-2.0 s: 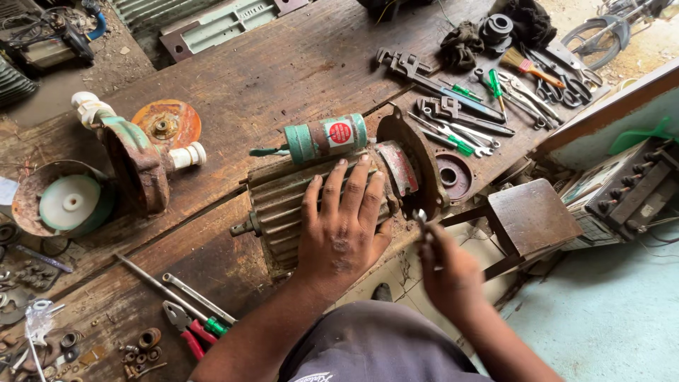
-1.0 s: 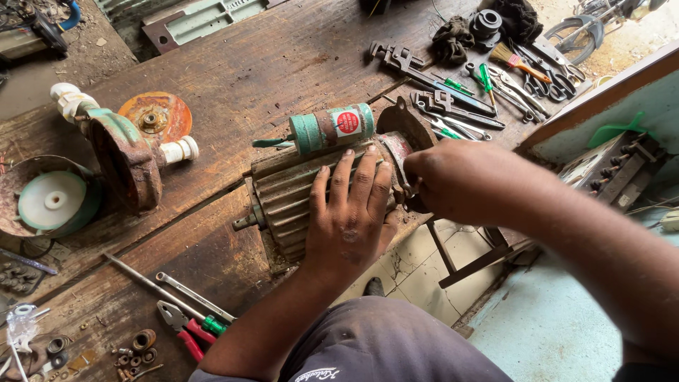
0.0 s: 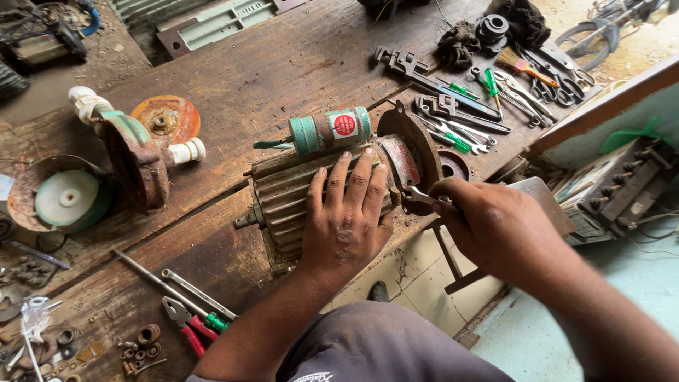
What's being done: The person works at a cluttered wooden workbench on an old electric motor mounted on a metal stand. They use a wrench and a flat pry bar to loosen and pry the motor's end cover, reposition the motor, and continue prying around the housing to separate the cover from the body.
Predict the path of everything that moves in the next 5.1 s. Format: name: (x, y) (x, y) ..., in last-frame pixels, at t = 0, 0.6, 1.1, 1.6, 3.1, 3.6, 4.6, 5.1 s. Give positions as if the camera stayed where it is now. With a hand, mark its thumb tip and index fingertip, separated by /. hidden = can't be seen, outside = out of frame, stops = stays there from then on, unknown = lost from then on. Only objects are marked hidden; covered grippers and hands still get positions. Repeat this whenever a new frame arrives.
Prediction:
small silver open-ended wrench: (426, 198) (417, 202) (417, 203) (409, 218) (456, 231) (457, 230) (459, 218) (464, 217)
left hand: (392, 217)/(380, 163) (389, 222)/(378, 168) (389, 220)/(378, 168) (386, 215)/(375, 164) (353, 191)/(353, 178) (395, 180)/(394, 183) (377, 179)/(372, 169) (371, 169)/(367, 166)
right hand: (441, 208)/(438, 199) (426, 208)/(431, 201) (430, 209)/(435, 205) (401, 228)/(412, 212) (463, 254)/(450, 236) (454, 255)/(452, 234) (457, 236)/(453, 225) (462, 236)/(458, 224)

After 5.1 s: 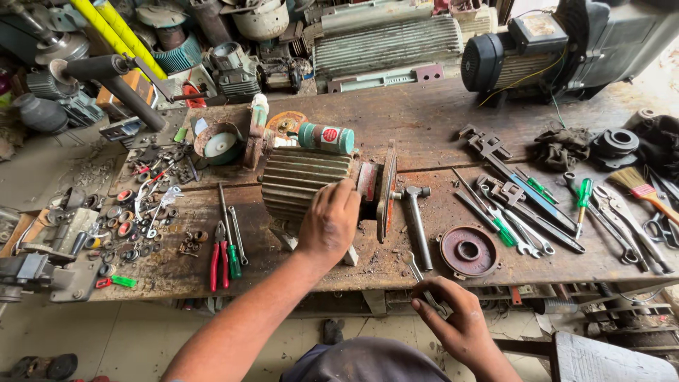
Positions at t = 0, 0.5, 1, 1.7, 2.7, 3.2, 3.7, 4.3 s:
small silver open-ended wrench: (426, 289) (432, 288) (430, 291) (434, 294) (421, 292) (426, 299) (430, 306) (429, 307)
right hand: (415, 304)/(418, 291) (421, 303)/(425, 288) (419, 307)/(423, 289) (423, 310)/(427, 298) (414, 309)/(416, 297) (417, 316)/(420, 303) (421, 323)/(425, 309) (419, 324)/(424, 310)

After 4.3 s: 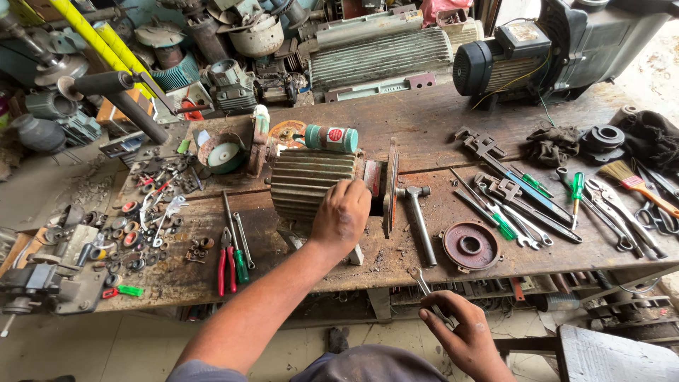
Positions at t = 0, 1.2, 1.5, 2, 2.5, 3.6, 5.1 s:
small silver open-ended wrench: (431, 298) (432, 298) (432, 297) (433, 295) (427, 299) (430, 307) (353, 289)
left hand: (358, 195)/(359, 202) (359, 196)/(364, 190) (359, 194)/(361, 203) (359, 195)/(360, 202) (359, 189)/(361, 185) (359, 191)/(362, 195) (229, 265)/(229, 249)
right hand: (422, 315)/(426, 302) (423, 315)/(427, 302) (424, 314)/(428, 301) (424, 310)/(429, 300) (419, 315)/(423, 303) (422, 322)/(427, 312) (351, 307)/(352, 297)

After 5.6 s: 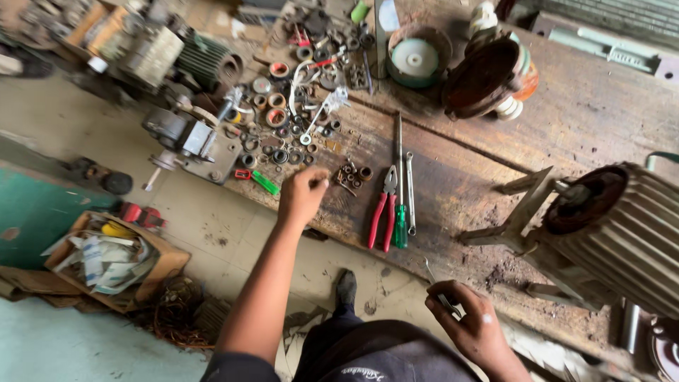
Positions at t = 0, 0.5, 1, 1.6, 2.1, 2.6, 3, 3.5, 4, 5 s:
old ribbed electric motor on metal stand: (626, 233) (626, 233) (626, 233) (626, 233) (626, 233) (626, 233) (626, 233) (626, 233) (633, 262) (581, 277)
small silver open-ended wrench: (440, 289) (442, 285) (458, 293) outside outside outside outside outside outside (656, 264)
small rusty bolt: (316, 183) (333, 172) hidden hidden hidden hidden hidden hidden hidden hidden
left hand: (330, 177)/(329, 165) (339, 166)/(340, 161) (308, 165)/(305, 165) (462, 314)/(456, 302) outside/(531, 361) (473, 311)/(463, 298) (542, 251)/(525, 203) outside/(641, 213) outside/(644, 255) (614, 321)/(595, 313)
right hand: (430, 305)/(433, 294) (429, 299)/(434, 289) (445, 311)/(451, 298) outside outside outside outside outside outside/(668, 251) (673, 260)/(650, 274)

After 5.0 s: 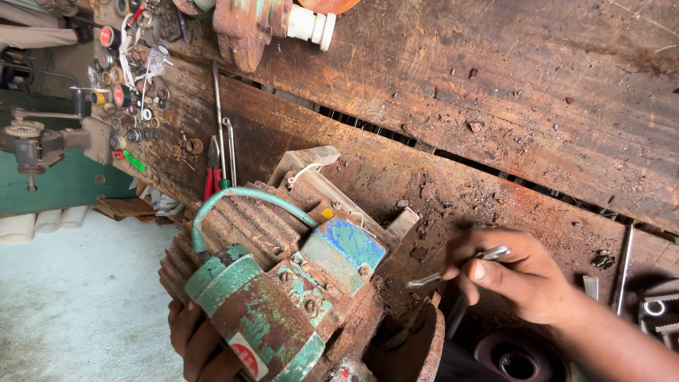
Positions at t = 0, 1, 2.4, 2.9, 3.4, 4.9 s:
old ribbed electric motor on metal stand: (286, 286) (289, 284) (289, 280) (289, 278) (289, 278) (301, 266)
small silver open-ended wrench: (458, 267) (449, 256) (448, 260) (423, 271) (441, 256) (567, 272)
left hand: (259, 349)/(240, 338) (255, 348)/(241, 334) (258, 347)/(247, 319) (250, 369)/(245, 322) (252, 374)/(245, 319) (264, 354)/(266, 286)
right hand: (474, 268)/(455, 277) (458, 268)/(444, 276) (470, 266)/(444, 273) (448, 271)/(425, 279) (462, 255)/(440, 265) (579, 287)/(552, 258)

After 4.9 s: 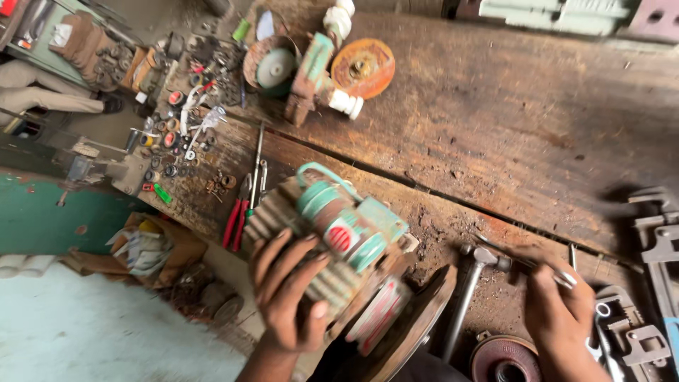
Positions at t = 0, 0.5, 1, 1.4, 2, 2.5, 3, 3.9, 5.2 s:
old ribbed electric motor on metal stand: (334, 260) (358, 249) (377, 266) (363, 267) (356, 273) (369, 222) (383, 181) (376, 213) (439, 176)
small silver open-ended wrench: (530, 263) outside outside (410, 380) outside (446, 333) (482, 250) (450, 330) (545, 235)
left hand: (319, 300)/(321, 253) (265, 253)/(235, 199) (300, 254)/(333, 228) (301, 242)/(328, 231) (306, 259)/(323, 243) (308, 227)/(321, 232) (299, 191)/(313, 207) (306, 189)/(312, 207) (360, 153)/(352, 175)
right hand: (539, 272)/(519, 256) (504, 366)/(516, 348) (430, 359)/(450, 378) (412, 348)/(431, 356) (409, 356)/(425, 355) (430, 308)/(453, 307) (465, 242)/(499, 230) (429, 300)/(449, 303) (515, 222)/(535, 233)

